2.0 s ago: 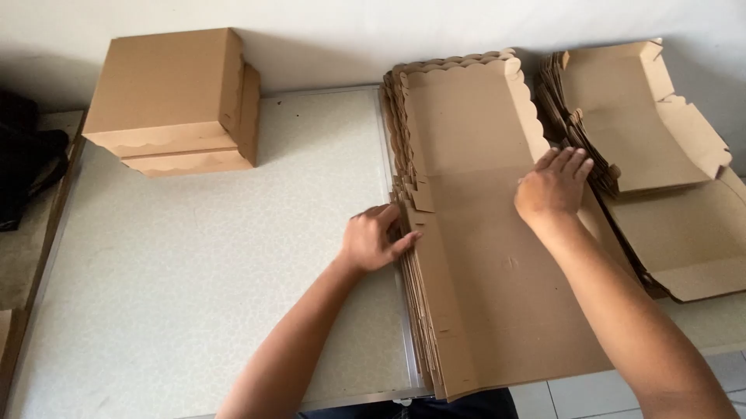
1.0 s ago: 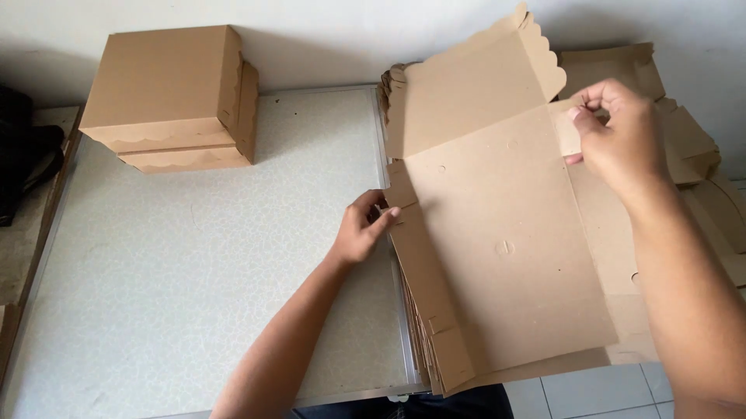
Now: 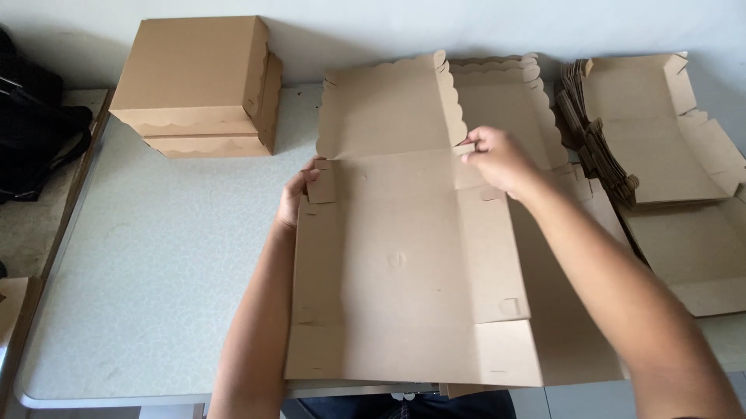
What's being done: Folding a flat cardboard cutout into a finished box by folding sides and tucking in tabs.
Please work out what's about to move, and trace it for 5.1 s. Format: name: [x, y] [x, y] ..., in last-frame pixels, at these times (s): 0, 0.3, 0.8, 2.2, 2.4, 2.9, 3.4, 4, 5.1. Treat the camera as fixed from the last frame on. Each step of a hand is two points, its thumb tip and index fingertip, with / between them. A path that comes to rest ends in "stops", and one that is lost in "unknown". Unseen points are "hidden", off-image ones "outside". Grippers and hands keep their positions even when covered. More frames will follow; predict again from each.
scalloped brown cardboard box cutout: [396, 216] [386, 216] [376, 207] [368, 218] [369, 220] [364, 224] [360, 231] [358, 230] [348, 222]
left hand: [321, 169]/[328, 147] [310, 175]/[313, 153] [295, 178]/[294, 153] [337, 163]/[329, 152] [391, 159]/[390, 159] [396, 174]/[393, 183] [399, 193]/[398, 201] [413, 218]/[410, 223] [404, 189]/[408, 203]
right hand: [464, 158]/[463, 144] [451, 163]/[449, 147] [455, 175]/[449, 163] [432, 155]/[416, 152] [419, 160]/[408, 157] [418, 172]/[435, 174] [419, 183]/[416, 188] [412, 184]/[412, 189] [409, 183]/[414, 193]

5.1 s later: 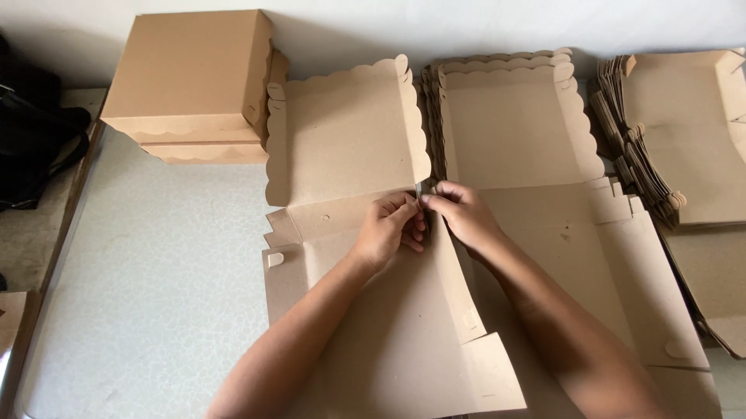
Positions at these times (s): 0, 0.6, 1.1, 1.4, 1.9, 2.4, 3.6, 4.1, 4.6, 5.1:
scalloped brown cardboard box cutout: [356, 239] [352, 241] [350, 242] [348, 242] [374, 211] [421, 192] [440, 212] [445, 214] [449, 206] [451, 201]
left hand: [418, 203]/[421, 219] [416, 205]/[422, 220] [418, 205]/[424, 221] [417, 209]/[423, 228] [373, 201]/[356, 203] [312, 192]/[313, 199] [339, 195]/[341, 191] [351, 182]/[357, 193] [369, 185]/[366, 197] [372, 181]/[370, 193]
right hand: [424, 198]/[428, 208] [423, 194]/[430, 206] [412, 203]/[428, 211] [422, 204]/[432, 211] [446, 188]/[448, 192] [504, 157]/[507, 161] [366, 137]/[375, 149] [385, 162]/[385, 157] [380, 198]/[383, 198] [383, 195]/[388, 196]

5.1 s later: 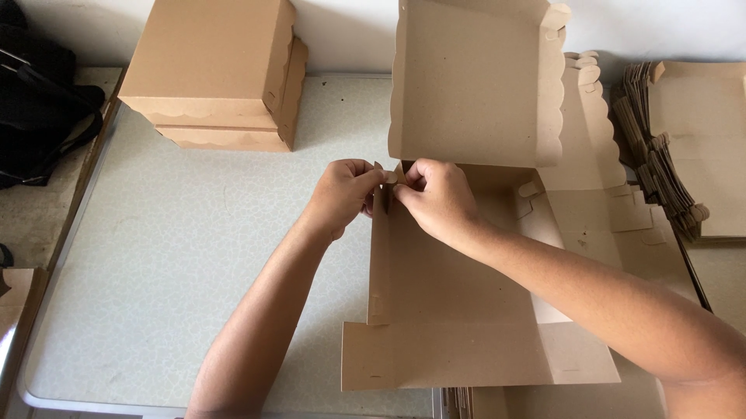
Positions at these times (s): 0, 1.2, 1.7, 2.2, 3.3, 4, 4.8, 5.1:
scalloped brown cardboard box cutout: [469, 200] [462, 200] [463, 199] [460, 198] [420, 192] [407, 187] [389, 182] [378, 179]
left hand: [389, 175]/[386, 187] [379, 180]/[379, 192] [376, 181]/[374, 194] [380, 182]/[375, 199] [343, 180]/[340, 184] [338, 177]/[325, 187] [430, 226]/[384, 244] [462, 336]/[431, 279]
right hand: [399, 191]/[403, 191] [392, 179]/[388, 186] [387, 182]/[383, 185] [388, 180]/[375, 196] [483, 167]/[520, 176] [479, 171]/[498, 190] [495, 279]/[467, 203] [460, 255]/[439, 217]

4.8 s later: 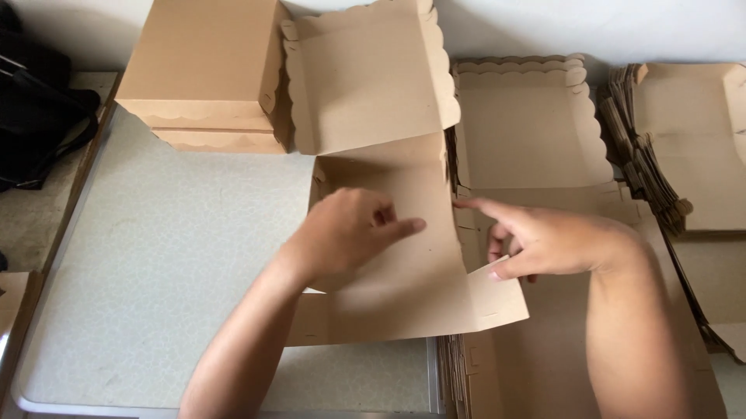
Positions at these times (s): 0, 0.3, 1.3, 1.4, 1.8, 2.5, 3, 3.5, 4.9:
scalloped brown cardboard box cutout: [382, 180] [371, 178] [350, 161] stops
left hand: [423, 222]/[378, 241] [456, 328]/[425, 275] [403, 214]/[398, 234] [406, 215]/[400, 235] [405, 216]/[402, 234] [397, 219]/[402, 236] [401, 225]/[402, 239] [400, 232]/[407, 219] [409, 237]/[417, 220]
right hand: [487, 273]/[458, 200] [453, 250]/[432, 215] [416, 233]/[422, 220] [414, 233]/[421, 219] [411, 230]/[423, 217] [413, 227]/[427, 215] [410, 229]/[424, 219] [416, 227]/[421, 218] [419, 243]/[412, 199]

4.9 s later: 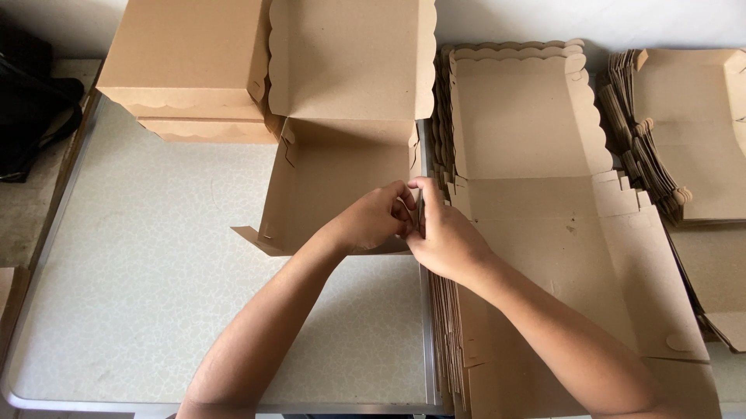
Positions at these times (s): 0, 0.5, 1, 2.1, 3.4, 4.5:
scalloped brown cardboard box cutout: [350, 149] [348, 146] [373, 148] [421, 140] [425, 140] [417, 143]
left hand: [406, 229]/[414, 211] [390, 218]/[382, 200] [307, 173]/[268, 191] [351, 199]/[353, 211] [367, 214]/[363, 226] [387, 216]/[364, 246]
right hand: [416, 234]/[408, 189] [420, 230]/[407, 185] [477, 201]/[457, 157] [380, 270]/[388, 281] [379, 273]/[390, 287] [402, 251]/[413, 270]

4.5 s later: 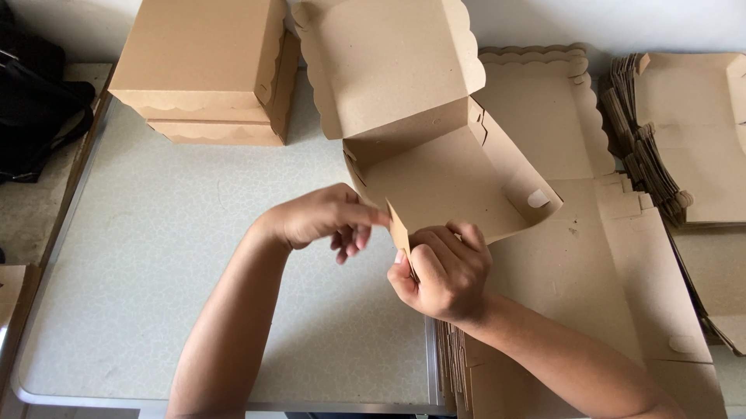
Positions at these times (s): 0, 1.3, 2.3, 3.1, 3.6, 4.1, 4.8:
left hand: [392, 217]/[369, 246] [374, 239]/[380, 233] [420, 208]/[418, 228] [432, 224]/[430, 229] [422, 223]/[425, 231] [430, 225]/[427, 233] [422, 248]/[415, 248]
right hand: [406, 252]/[417, 270] [399, 234]/[415, 243] [440, 209]/[448, 218] [445, 208]/[457, 220] [443, 217]/[453, 229] [446, 217]/[437, 229] [439, 253]/[419, 213]

